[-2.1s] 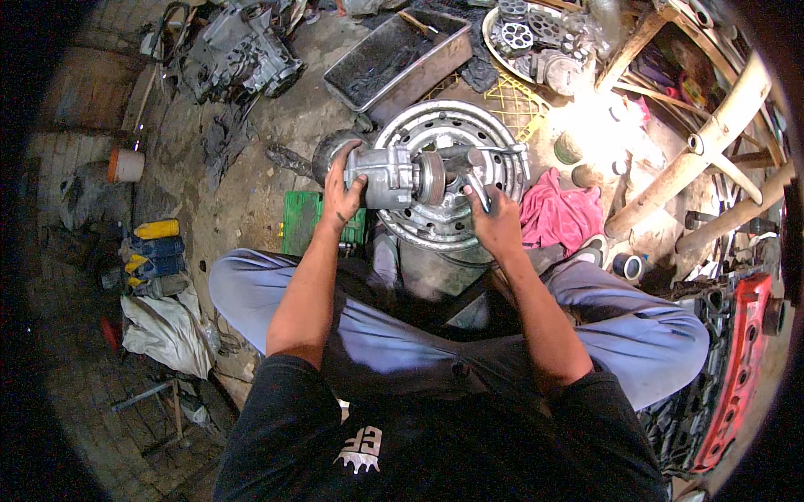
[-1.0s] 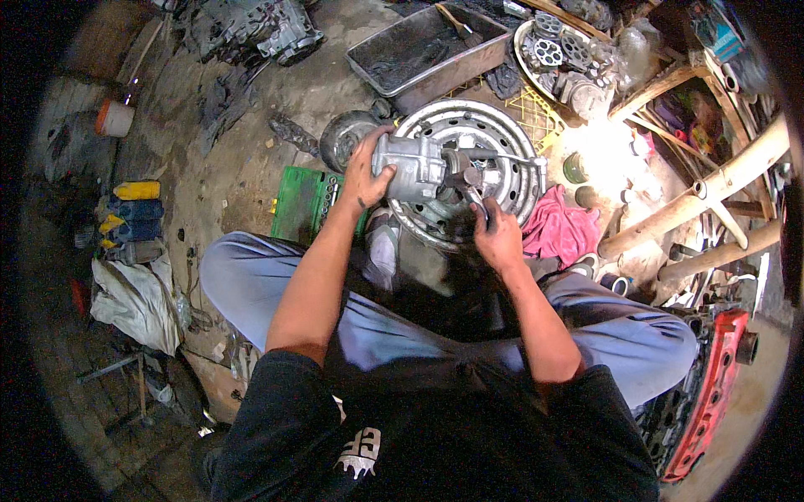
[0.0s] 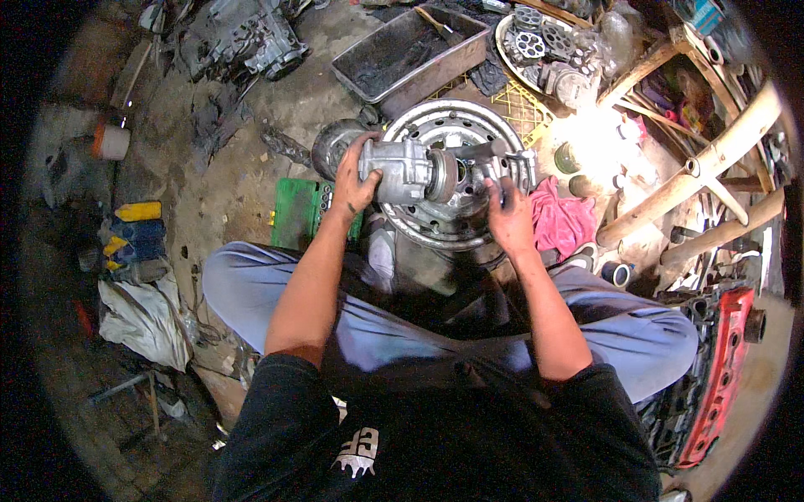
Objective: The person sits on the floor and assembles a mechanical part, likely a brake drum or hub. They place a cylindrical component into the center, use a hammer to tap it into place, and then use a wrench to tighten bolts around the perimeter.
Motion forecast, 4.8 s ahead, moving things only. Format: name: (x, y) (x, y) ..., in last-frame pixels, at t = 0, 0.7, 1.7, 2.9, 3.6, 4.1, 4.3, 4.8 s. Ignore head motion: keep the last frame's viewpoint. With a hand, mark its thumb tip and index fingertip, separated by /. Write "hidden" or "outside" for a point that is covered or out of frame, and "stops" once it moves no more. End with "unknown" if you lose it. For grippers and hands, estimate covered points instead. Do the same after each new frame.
silver compressor with pulley: (406, 173) (405, 173) (414, 170) (467, 187) (464, 181) (429, 191) (428, 183) (407, 208)
hammer with metal handle: (498, 186) (552, 215) (546, 226) stops
left hand: (377, 174)/(372, 136) (379, 171)/(370, 133) (378, 146)/(365, 117) (401, 158)/(436, 152) (438, 160)/(433, 152) (392, 165)/(404, 159) (391, 163)/(405, 157) (371, 176)/(392, 179)
right hand: (489, 182)/(499, 175) (550, 193)/(567, 190) (453, 177)/(462, 172) (502, 195)/(526, 177) (467, 210)/(485, 175) (501, 165)/(481, 164) (502, 172)/(485, 169) (416, 235)/(443, 214)

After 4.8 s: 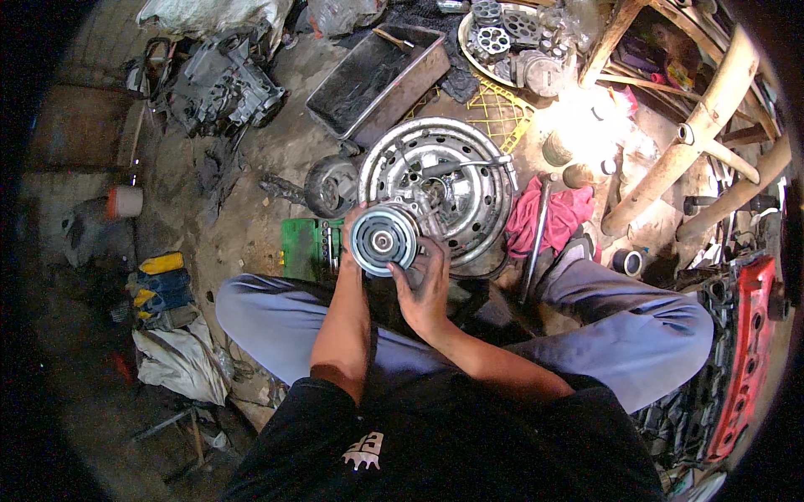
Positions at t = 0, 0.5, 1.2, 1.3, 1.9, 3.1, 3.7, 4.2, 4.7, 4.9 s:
silver compressor with pulley: (392, 236) (391, 245) (404, 258) (405, 258) (405, 253) (426, 217) (420, 215) (428, 210) (410, 211) (409, 213)
left hand: (358, 208)/(379, 207) (364, 208)/(385, 209) (373, 208)/(396, 224) (374, 208)/(397, 223) (372, 205)/(398, 214) (386, 186)/(406, 190) (389, 178)/(410, 174) (451, 235)/(431, 177) (406, 211)/(383, 162) (401, 209)/(378, 160)
right hand: (396, 264)/(418, 240) (389, 280)/(426, 249) (401, 293)/(433, 250) (403, 293)/(434, 251) (406, 278)/(434, 243) (423, 255)/(439, 192) (488, 198)/(488, 173) (477, 218)/(470, 208) (442, 230)/(433, 216) (444, 226)/(435, 213)

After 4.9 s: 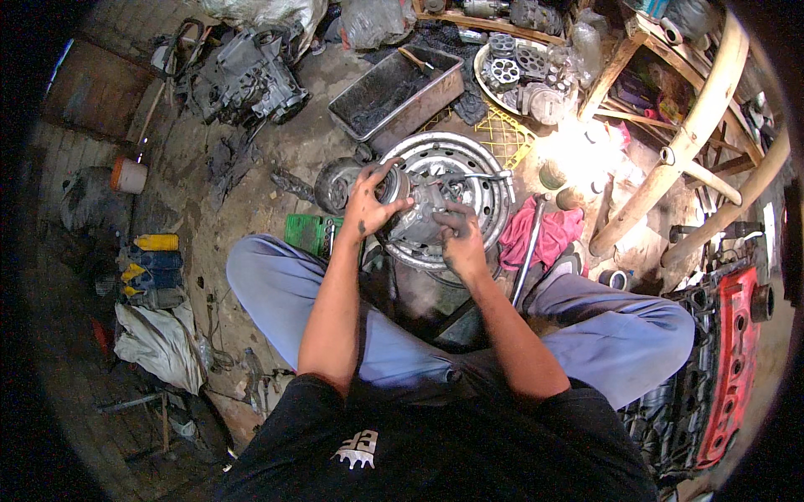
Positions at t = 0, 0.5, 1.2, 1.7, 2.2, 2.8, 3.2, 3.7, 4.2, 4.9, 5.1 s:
silver compressor with pulley: (416, 211) (416, 212) (423, 210) (427, 211) (429, 212) (451, 239) (448, 231) stops
left hand: (410, 205)/(395, 160) (409, 201)/(393, 156) (415, 205)/(397, 158) (418, 213)/(397, 158) (413, 201)/(394, 163) (457, 206)/(451, 178) (462, 187)/(460, 181) (454, 182)/(457, 185) (447, 181)/(452, 184) (452, 177)/(445, 171) (458, 194)/(445, 171)
right hand: (445, 227)/(439, 215) (415, 250)/(412, 234) (449, 241)/(449, 233) (463, 217)/(461, 221) (469, 220)/(481, 219) (490, 259)/(485, 265) (489, 260)/(484, 264) (492, 256)/(486, 262) (490, 256)/(489, 263) (483, 237)/(500, 226) (482, 233)/(502, 214)

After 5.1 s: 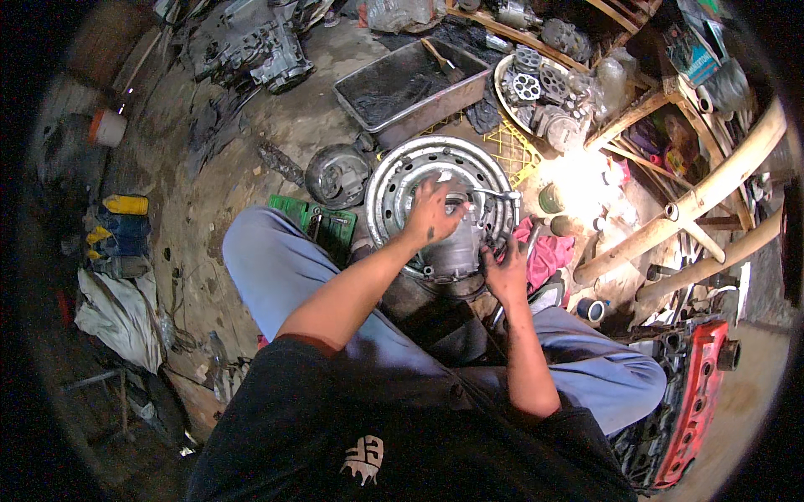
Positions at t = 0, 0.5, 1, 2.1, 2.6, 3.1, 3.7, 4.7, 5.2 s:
ratchet wrench with black grip: (485, 192) (485, 192) (485, 192) (485, 192) (479, 197) (481, 196) (469, 198) (531, 175) (513, 206)
long steel socket: (516, 212) (516, 212) (516, 212) (516, 212) (511, 205) (514, 192) (499, 204) (575, 185) (572, 181)
left hand: (466, 207)/(454, 181) (440, 221)/(430, 210) (449, 213)/(441, 208) (446, 209)/(438, 211) (439, 205)/(432, 208) (446, 206)/(440, 204) (449, 214)/(444, 205) (544, 185)/(526, 161) (542, 175)/(530, 206)
right hand: (484, 251)/(505, 234) (466, 235)/(481, 217) (469, 236)/(480, 219) (499, 216)/(505, 208) (498, 200)/(516, 197) (502, 194)/(514, 184) (490, 200)/(499, 197) (593, 166)/(582, 147) (573, 180)/(570, 160)

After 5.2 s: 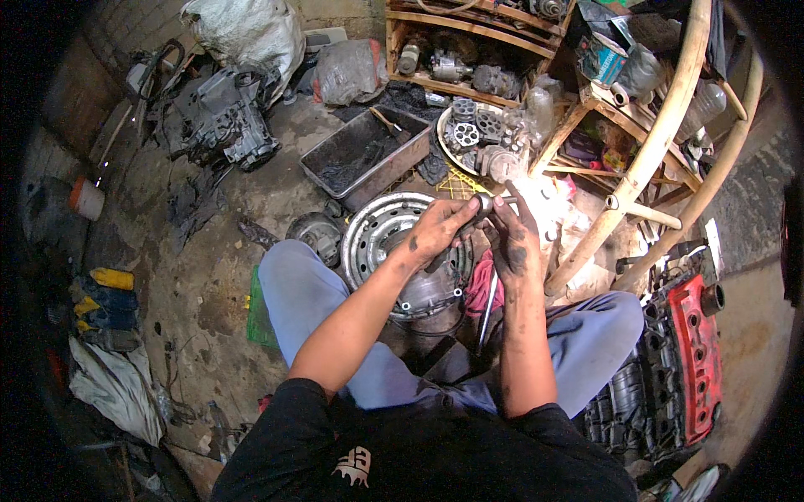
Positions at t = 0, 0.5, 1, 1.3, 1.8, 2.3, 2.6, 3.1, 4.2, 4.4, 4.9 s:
ratchet wrench with black grip: (460, 231) (456, 226) (387, 188) (376, 196) (367, 235) (329, 257) (256, 298) (261, 332) (292, 326) stops
long steel socket: (505, 201) (499, 202) (524, 220) (472, 231) (470, 234) (378, 233) (345, 241) (324, 295) hidden hidden hidden
left hand: (478, 202)/(476, 230) (467, 197)/(477, 223) (390, 151)/(405, 180) (391, 172)/(394, 196) (381, 208)/(385, 213) (333, 220)/(331, 230) (228, 262)/(233, 261) (251, 315)/(251, 314) (316, 299)/(309, 296) (324, 303)/(317, 300) (325, 302)/(312, 296)
right hand: (503, 198)/(500, 185) (506, 196)/(494, 193) (538, 205)/(526, 203) (466, 234)/(468, 217) (461, 228)/(462, 222) (384, 223)/(386, 215) (356, 225)/(358, 228) (332, 285)/(338, 287) (343, 311)/(343, 307) stops

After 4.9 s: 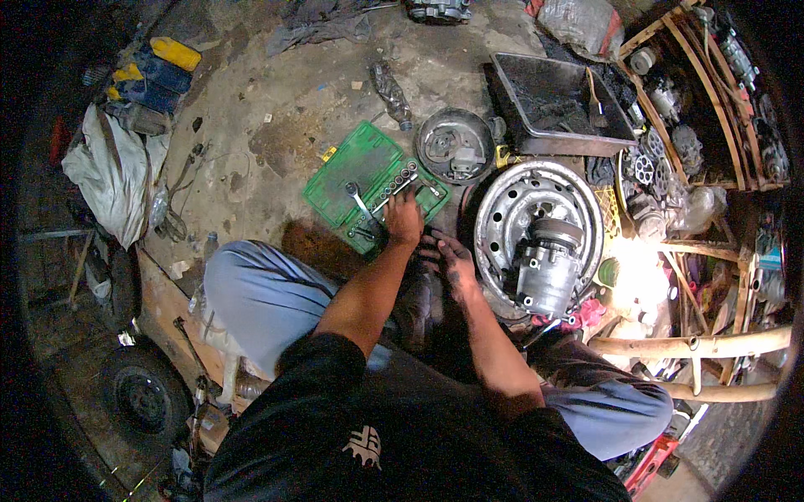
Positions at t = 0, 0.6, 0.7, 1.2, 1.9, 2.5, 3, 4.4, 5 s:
hammer with metal handle: (541, 331) (541, 331) (541, 331) (558, 315) (558, 311) (680, 387) (605, 373) (567, 361) (566, 358)
green-handled screwdriver: hidden (479, 195) (508, 222) (546, 300) (549, 298) stops
left hand: (417, 207)/(408, 191) (488, 203)/(484, 185) (513, 231)/(516, 213) (527, 299)/(563, 296) (532, 298)/(558, 294) (540, 299)/(566, 296) stops
right hand: (441, 240)/(434, 233) (622, 264)/(609, 240) (633, 292)/(626, 275) (541, 317)/(540, 319) (538, 311)/(532, 314) (660, 359)/(653, 339) (579, 367)/(587, 355) (541, 361)/(559, 349) (540, 360)/(558, 345)

